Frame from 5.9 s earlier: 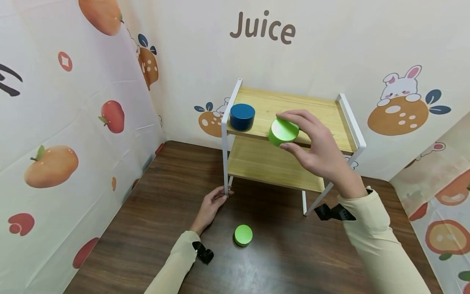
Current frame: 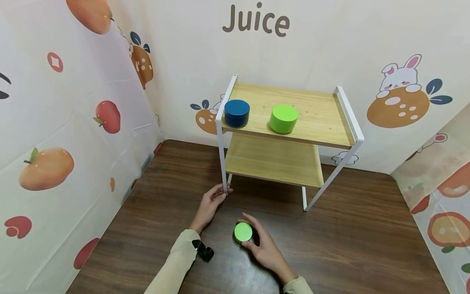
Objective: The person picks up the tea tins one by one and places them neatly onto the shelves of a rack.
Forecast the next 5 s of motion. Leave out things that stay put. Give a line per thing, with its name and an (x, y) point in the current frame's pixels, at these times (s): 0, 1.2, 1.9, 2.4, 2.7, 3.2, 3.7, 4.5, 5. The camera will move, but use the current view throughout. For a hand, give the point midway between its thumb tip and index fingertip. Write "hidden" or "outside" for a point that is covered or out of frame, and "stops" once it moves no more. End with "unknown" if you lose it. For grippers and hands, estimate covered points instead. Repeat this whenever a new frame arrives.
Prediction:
green round tea tin: (243, 233) (246, 237) (255, 226) (266, 216) (273, 209) (288, 193) (300, 177) (320, 151) (337, 131)
right hand: (242, 230) (242, 238) (252, 228) (262, 217) (270, 209) (285, 194) (298, 177) (319, 151) (335, 129)

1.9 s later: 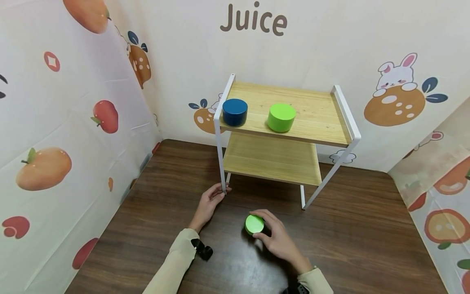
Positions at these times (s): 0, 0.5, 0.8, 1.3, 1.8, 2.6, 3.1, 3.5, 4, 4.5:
green round tea tin: (254, 225) (264, 214) (271, 207) (286, 191) (298, 175) (317, 149) (334, 130) (334, 124) stops
right hand: (251, 226) (261, 215) (268, 208) (283, 192) (296, 175) (317, 149) (332, 127) (331, 123) stops

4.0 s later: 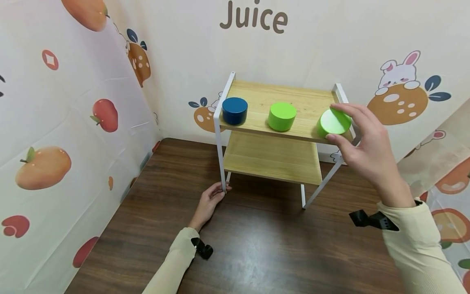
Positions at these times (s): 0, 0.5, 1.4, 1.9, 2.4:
right hand: (332, 121) (333, 118) (333, 115) (335, 115) (350, 123)

